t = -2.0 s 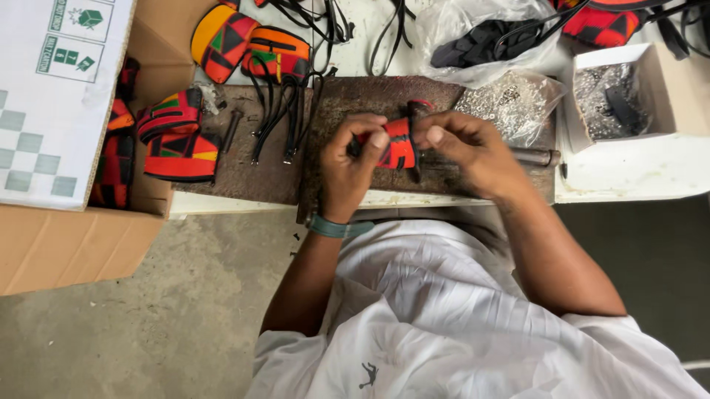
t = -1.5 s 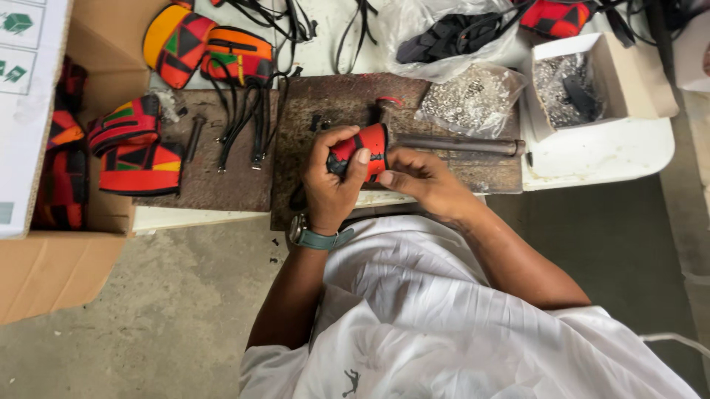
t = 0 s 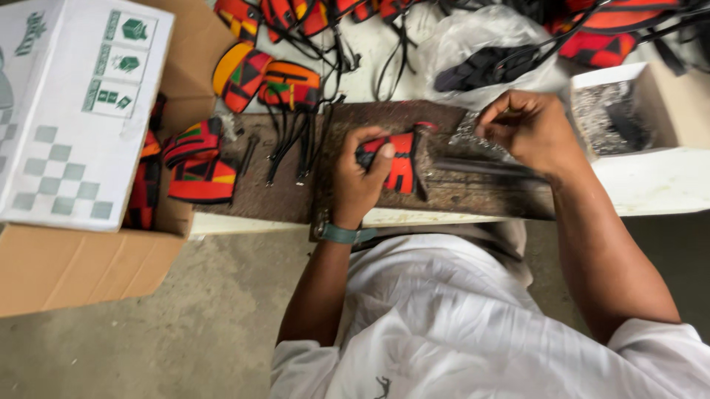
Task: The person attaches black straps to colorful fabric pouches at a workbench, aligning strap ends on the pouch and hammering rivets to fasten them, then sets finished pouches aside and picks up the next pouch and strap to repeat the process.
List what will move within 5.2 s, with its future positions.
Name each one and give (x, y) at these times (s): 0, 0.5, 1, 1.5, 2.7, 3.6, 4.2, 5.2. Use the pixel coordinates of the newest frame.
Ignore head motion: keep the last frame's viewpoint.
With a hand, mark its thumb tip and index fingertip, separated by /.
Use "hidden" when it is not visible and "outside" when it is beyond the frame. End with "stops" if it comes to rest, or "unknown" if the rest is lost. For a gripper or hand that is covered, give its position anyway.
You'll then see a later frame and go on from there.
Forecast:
red patterned fabric pouch: (392, 163) (387, 166) (389, 168) (384, 173) (385, 167) (378, 171) (352, 172) (341, 163)
black loop strap with metal ring: (307, 144) (307, 144) (307, 144) (307, 144) (307, 144) (307, 144) hidden (292, 129)
left hand: (389, 147)/(379, 131) (392, 158)/(382, 141) (393, 157)/(382, 140) (393, 160)/(381, 141) (390, 161)/(378, 146) (362, 171)/(366, 138) (342, 154)/(335, 131) (297, 150)/(293, 152)
right hand: (482, 133)/(484, 126) (427, 154)/(424, 159) (419, 162)/(416, 154) (411, 155)/(431, 140) (412, 181)/(422, 157) (404, 162)/(413, 150) (488, 71)/(476, 71) (512, 59)/(507, 61)

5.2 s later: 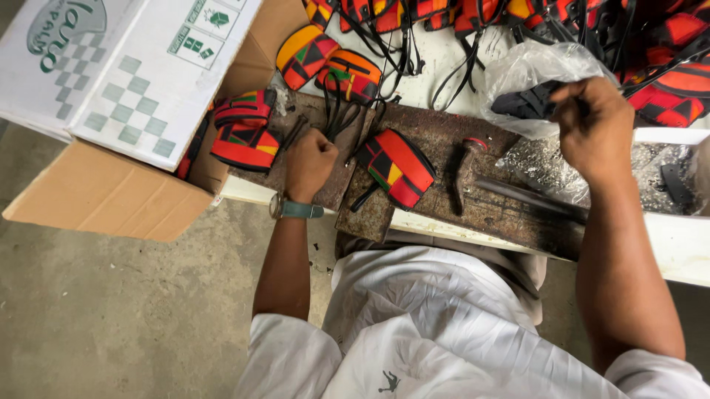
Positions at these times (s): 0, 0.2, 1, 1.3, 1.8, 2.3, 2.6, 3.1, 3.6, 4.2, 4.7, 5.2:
black loop strap with metal ring: (336, 122) (371, 125) (453, 147) (460, 185) (444, 204) (461, 214) (460, 210) (464, 210) (455, 222) (454, 219) (449, 218) (441, 234)
short black webbing tab: (579, 111) (481, 157) (465, 169) (495, 182) (507, 185) (500, 194) (524, 181) (486, 184) (489, 187) (487, 172) (488, 184) (490, 204)
left hand: (333, 143)/(329, 144) (385, 152)/(386, 148) (434, 131)/(428, 124) (439, 150)/(433, 139) (442, 173)/(437, 165) (463, 181)/(457, 174) (460, 178)/(454, 170) (473, 180)/(468, 171) (458, 177)/(452, 170) (449, 167)/(456, 164) (464, 186)/(472, 169) (471, 212)/(476, 197)
right hand: (569, 104)/(563, 105) (476, 167)/(473, 152) (474, 177)/(474, 159) (494, 188)/(502, 169) (506, 193)/(509, 174) (493, 197)/(508, 195) (523, 187)/(518, 176) (501, 189)/(489, 178) (476, 194)/(486, 181) (483, 181)/(492, 169) (483, 195)/(487, 183) (491, 218)/(498, 206)

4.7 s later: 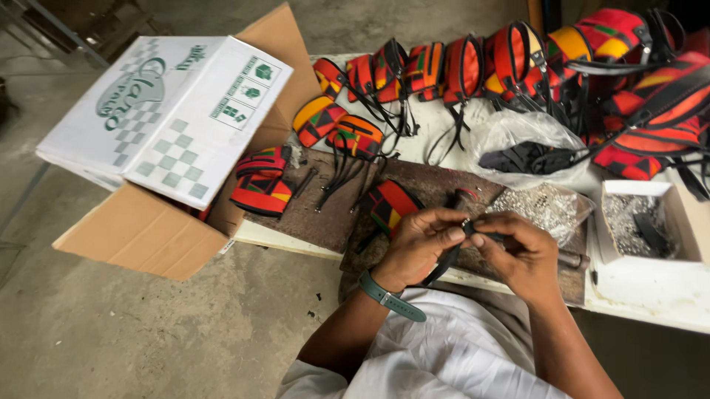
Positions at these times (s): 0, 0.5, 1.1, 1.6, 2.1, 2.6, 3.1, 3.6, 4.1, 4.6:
black loop strap with metal ring: (446, 262) (439, 275) (411, 290) (418, 291) (424, 292) (425, 302) (430, 293) (435, 284) (433, 268) (403, 279)
short black webbing tab: (481, 231) (484, 249) (489, 252) (496, 242) (495, 254) (502, 252) (497, 248) (467, 243) (443, 235) (430, 235)
left hand: (459, 232)/(466, 217) (467, 256)/(471, 243) (477, 261)/(479, 247) (482, 252)/(485, 237) (479, 266)/(481, 251) (477, 271)/(476, 257) (475, 260)/(478, 245) (456, 255)/(460, 234) (442, 247)/(446, 224) (435, 248)/(439, 225)
right hand: (477, 241)/(480, 229) (486, 262)/(491, 251) (491, 260)/(496, 255) (499, 254)/(505, 244) (491, 259)/(498, 252) (487, 262)/(501, 253) (489, 255)/(502, 246) (472, 253)/(482, 247) (465, 250)/(469, 242) (448, 250)/(453, 239)

